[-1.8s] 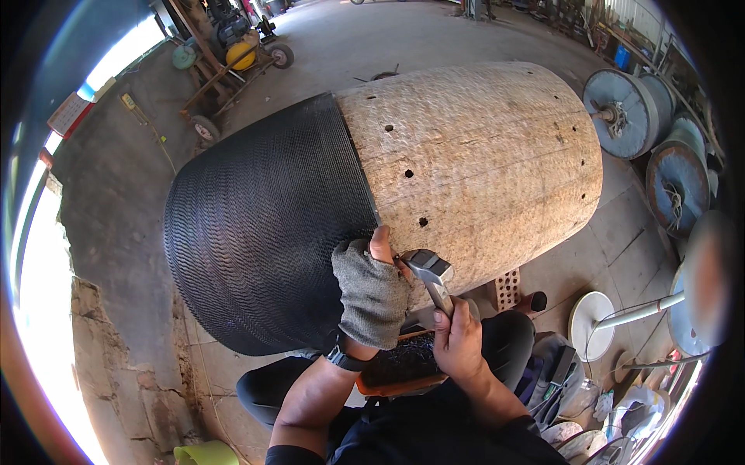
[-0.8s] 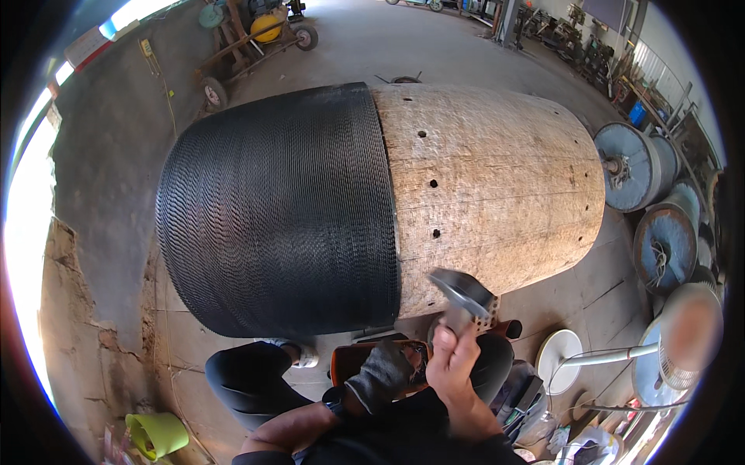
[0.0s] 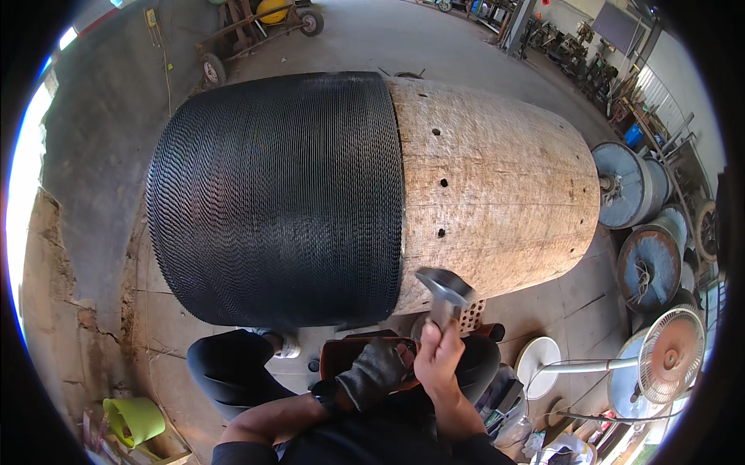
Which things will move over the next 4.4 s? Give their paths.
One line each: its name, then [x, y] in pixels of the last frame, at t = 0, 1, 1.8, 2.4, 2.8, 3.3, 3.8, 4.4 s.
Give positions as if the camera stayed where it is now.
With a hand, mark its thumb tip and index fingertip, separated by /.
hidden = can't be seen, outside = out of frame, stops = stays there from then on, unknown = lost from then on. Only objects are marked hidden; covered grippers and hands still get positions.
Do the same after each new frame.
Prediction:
steel hammer with wooden handle: [443, 305] [449, 321] [438, 294] [440, 295] [434, 312] [428, 315] [434, 318] [458, 335]
large wooden drum half covered in black toothed strips: [398, 198] [402, 194] [400, 199] [402, 202] [405, 230] stops
left hand: [414, 382]/[407, 361] [351, 225]/[359, 202] [352, 227]/[361, 206] [344, 210]/[357, 191] [362, 244]/[379, 230] [394, 301]/[415, 274] [409, 301]/[406, 260] [404, 380]/[393, 373]
right hand: [427, 325]/[432, 325] [434, 332]/[437, 331] [428, 320]/[438, 324] [429, 324]/[442, 316] [431, 339]/[439, 334] [425, 343]/[433, 339] [427, 343]/[437, 337] [434, 344]/[436, 341]

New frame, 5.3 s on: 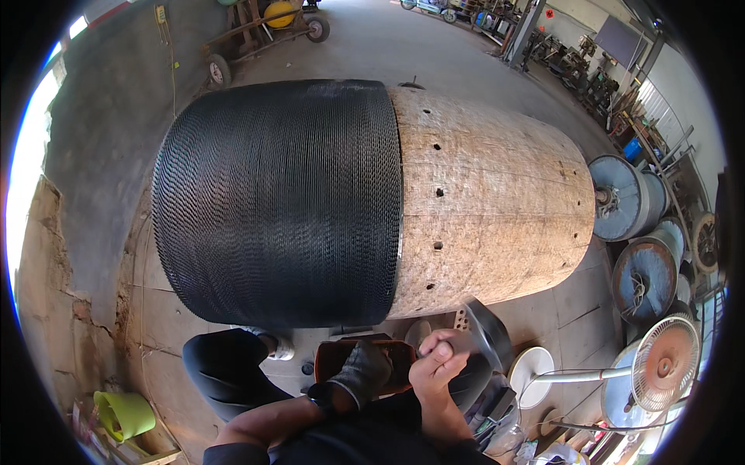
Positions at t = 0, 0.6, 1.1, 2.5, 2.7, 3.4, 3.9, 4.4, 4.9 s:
steel hammer with wooden handle: [471, 337] [441, 312] [418, 292] [423, 323] [419, 320] [420, 316] [419, 312] [475, 352] [433, 321]
left hand: [388, 355]/[381, 359] [388, 354]/[385, 353] [396, 366]/[390, 355] [381, 302]/[401, 280] [384, 303]/[400, 272] [390, 294]/[400, 260] [394, 309]/[385, 264] [396, 388]/[392, 380] [400, 382]/[394, 378]
right hand: [431, 340]/[435, 324] [423, 329]/[430, 325] [415, 318]/[425, 320] [417, 349]/[427, 340] [417, 347]/[426, 336] [418, 345]/[428, 333] [420, 343]/[426, 333] [446, 361]/[441, 352] [424, 346]/[423, 344]

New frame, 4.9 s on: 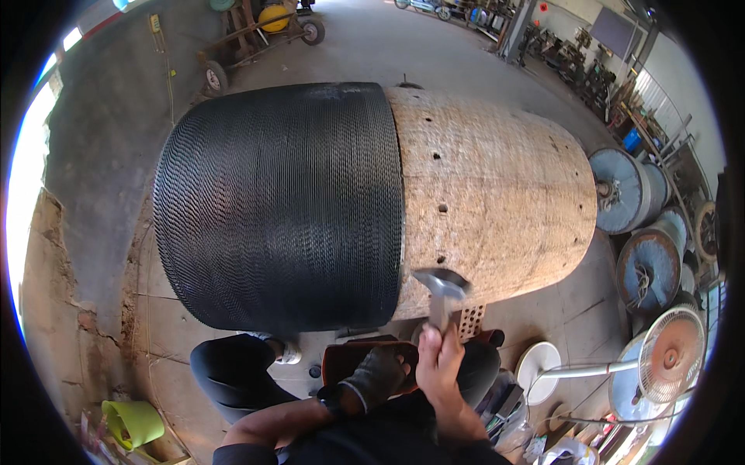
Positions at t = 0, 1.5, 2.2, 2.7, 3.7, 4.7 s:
steel hammer with wooden handle: [440, 301] [436, 302] [432, 289] [426, 305] [424, 310] [430, 306]
large wooden drum half covered in black toothed strips: [397, 206] [401, 207] [399, 212] [399, 230] stops
left hand: [407, 372]/[400, 368] [346, 247]/[355, 229] [336, 228]/[352, 212] [347, 244]/[358, 225] [404, 289]/[404, 253] [420, 382]/[416, 373]
right hand: [431, 328]/[430, 327] [425, 329]/[435, 326] [423, 319]/[411, 332] [423, 334]/[414, 347] [423, 342]/[435, 335] [428, 333]/[432, 334]

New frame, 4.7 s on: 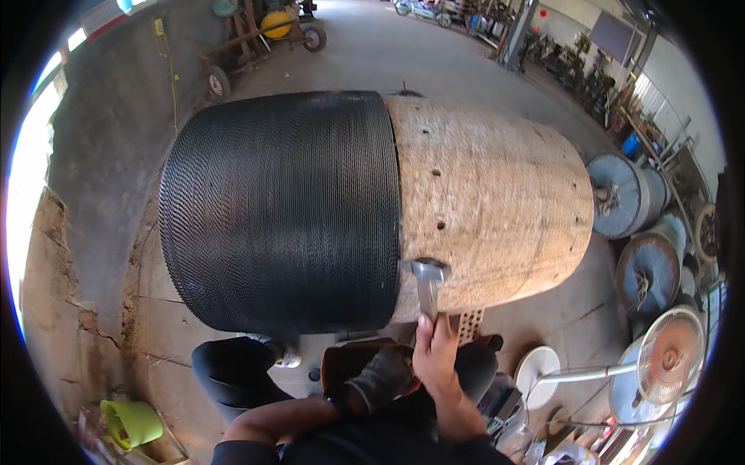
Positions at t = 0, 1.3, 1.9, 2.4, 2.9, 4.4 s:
steel hammer with wooden handle: [428, 288] [437, 297] [425, 320] [425, 317] [423, 311] [426, 307]
large wooden drum half covered in black toothed strips: [396, 210] [401, 211] [399, 231] stops
left hand: [418, 374]/[414, 365] [345, 246]/[355, 223] [384, 295]/[405, 278] [390, 301]/[401, 267] [399, 296]/[405, 257] [416, 388]/[408, 376]
right hand: [426, 317]/[430, 318] [428, 321]/[439, 315] [421, 348]/[430, 342] [423, 343]/[432, 332] [421, 340]/[433, 330] [421, 335]/[427, 337]

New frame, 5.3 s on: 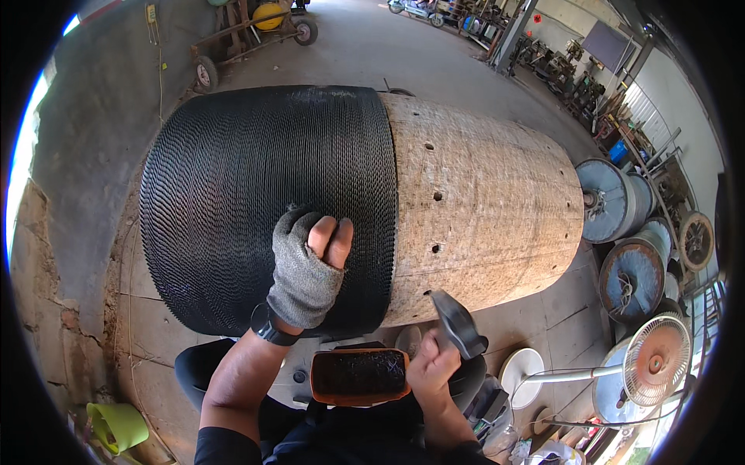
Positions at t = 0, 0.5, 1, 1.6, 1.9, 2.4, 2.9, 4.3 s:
steel hammer with wooden handle: [451, 330] [440, 309] [421, 325] [419, 328] [422, 331] [429, 336] [423, 322] [431, 332]
large wooden drum half covered in black toothed strips: [391, 209] [394, 213] [394, 256] stops
left hand: [339, 245]/[350, 223] [338, 234]/[349, 212] [372, 294]/[395, 278] [392, 307]/[407, 274] [390, 308]/[395, 269] [401, 399]/[390, 386] [393, 381]/[387, 382] [383, 368]/[381, 364]
right hand: [421, 333]/[431, 325] [423, 333]/[430, 327] [416, 351]/[421, 351] [414, 354]/[422, 348] [417, 353]/[426, 347] [419, 358]/[425, 351] [416, 347]/[420, 344] [421, 353]/[429, 352]

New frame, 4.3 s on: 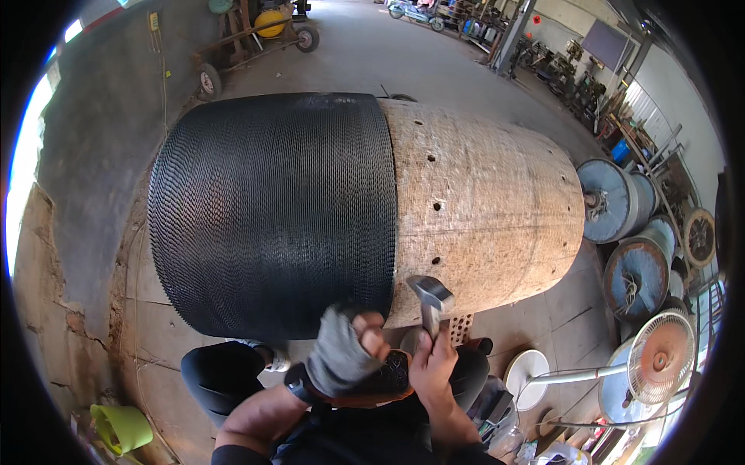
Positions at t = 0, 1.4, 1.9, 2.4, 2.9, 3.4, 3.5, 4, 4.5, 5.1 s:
steel hammer with wooden handle: [431, 309] [420, 327] [419, 328] [447, 346] [432, 326] [417, 315] [426, 328] [436, 335] [450, 341] [421, 349]
large wooden drum half covered in black toothed strips: [391, 215] [391, 215] [391, 215] [391, 215] [391, 215] [391, 215] [391, 215] [394, 236] [397, 247] [400, 283]
left hand: [380, 346]/[377, 339] [379, 310]/[399, 285] [388, 310]/[401, 271] [388, 347]/[396, 321] [382, 388]/[377, 382] [386, 371]/[378, 371] [372, 349]/[374, 347] [347, 283]/[364, 266] [344, 273]/[355, 257] [383, 335]/[399, 317]
right hand: [420, 332]/[429, 332] [417, 352]/[421, 349] [416, 351]/[423, 347] [432, 359]/[438, 353] [422, 351]/[422, 349] [415, 342]/[424, 339] [423, 351]/[428, 345] [422, 349]/[429, 347] [430, 359]/[434, 354] [414, 372]/[423, 366]

